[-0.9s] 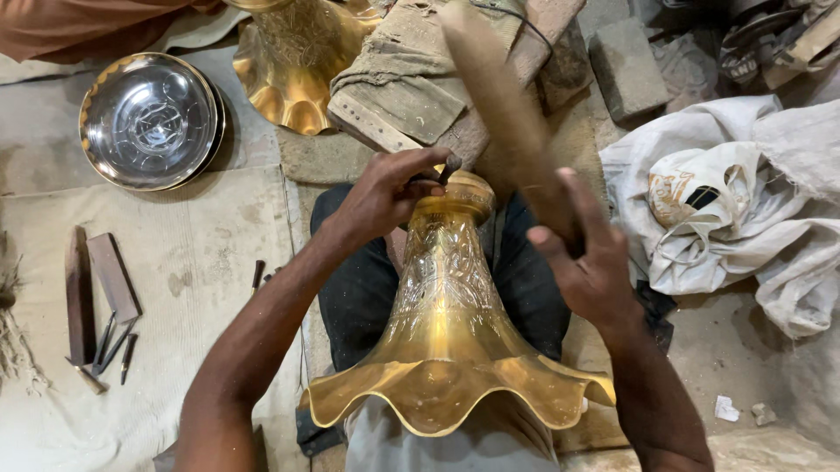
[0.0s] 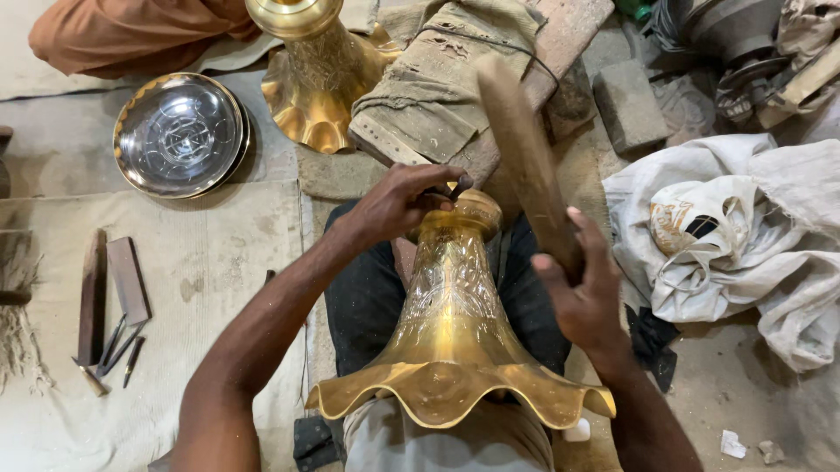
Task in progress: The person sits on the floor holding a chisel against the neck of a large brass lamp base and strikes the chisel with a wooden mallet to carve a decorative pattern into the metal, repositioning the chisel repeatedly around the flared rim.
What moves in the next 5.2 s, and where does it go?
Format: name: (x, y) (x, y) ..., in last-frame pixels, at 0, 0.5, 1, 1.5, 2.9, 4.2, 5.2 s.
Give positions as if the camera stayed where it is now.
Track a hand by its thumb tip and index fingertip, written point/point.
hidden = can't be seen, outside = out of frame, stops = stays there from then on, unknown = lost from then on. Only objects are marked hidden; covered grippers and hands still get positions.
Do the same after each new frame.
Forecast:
wooden mallet stick: (529, 168) (524, 193) (502, 196) (563, 172) (501, 157) (548, 172) (531, 179)
small metal chisel: (458, 189) (461, 188) (459, 190) (464, 188) (446, 180) (478, 186) (476, 186)
left hand: (451, 203)/(467, 181) (451, 203)/(469, 178) (445, 195)/(473, 178) (456, 192)/(479, 175) (446, 192)/(453, 168) (470, 193)/(492, 180) (468, 193)/(491, 178)
right hand: (535, 257)/(560, 213) (541, 257)/(573, 205) (535, 261)/(557, 213) (554, 248)/(585, 203) (552, 231)/(578, 170) (558, 251)/(590, 216) (542, 248)/(564, 216)

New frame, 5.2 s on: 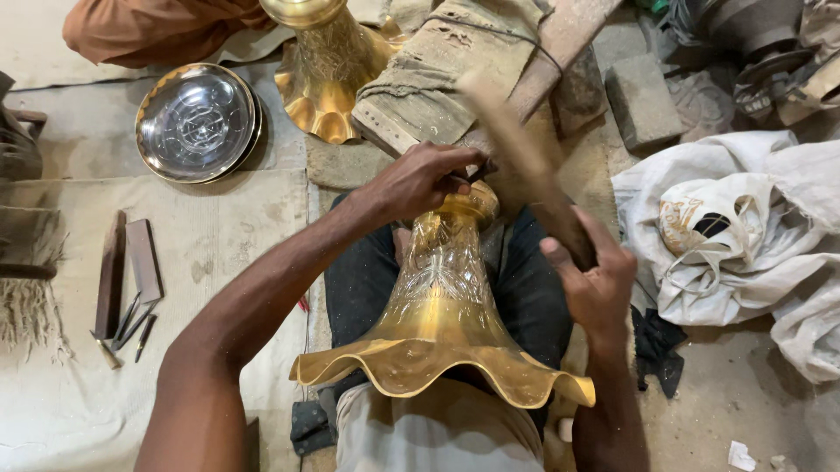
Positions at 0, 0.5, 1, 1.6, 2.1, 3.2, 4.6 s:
wooden mallet stick: (529, 168) (580, 160) (525, 187) (577, 202) (539, 192) (530, 188) (615, 187)
small metal chisel: (475, 174) (478, 176) (479, 179) (488, 179) (483, 170) (477, 174) (291, 274)
left hand: (467, 182)/(491, 167) (469, 178)/(488, 171) (474, 184)/(495, 173) (476, 179)/(502, 174) (469, 182)/(493, 169) (467, 184)/(490, 167) (317, 268)/(310, 267)
right hand: (537, 237)/(563, 206) (547, 246)/(562, 217) (543, 255)/(559, 232) (551, 254)/(562, 236) (540, 260)/(556, 236) (544, 255)/(558, 229) (577, 285)/(608, 257)

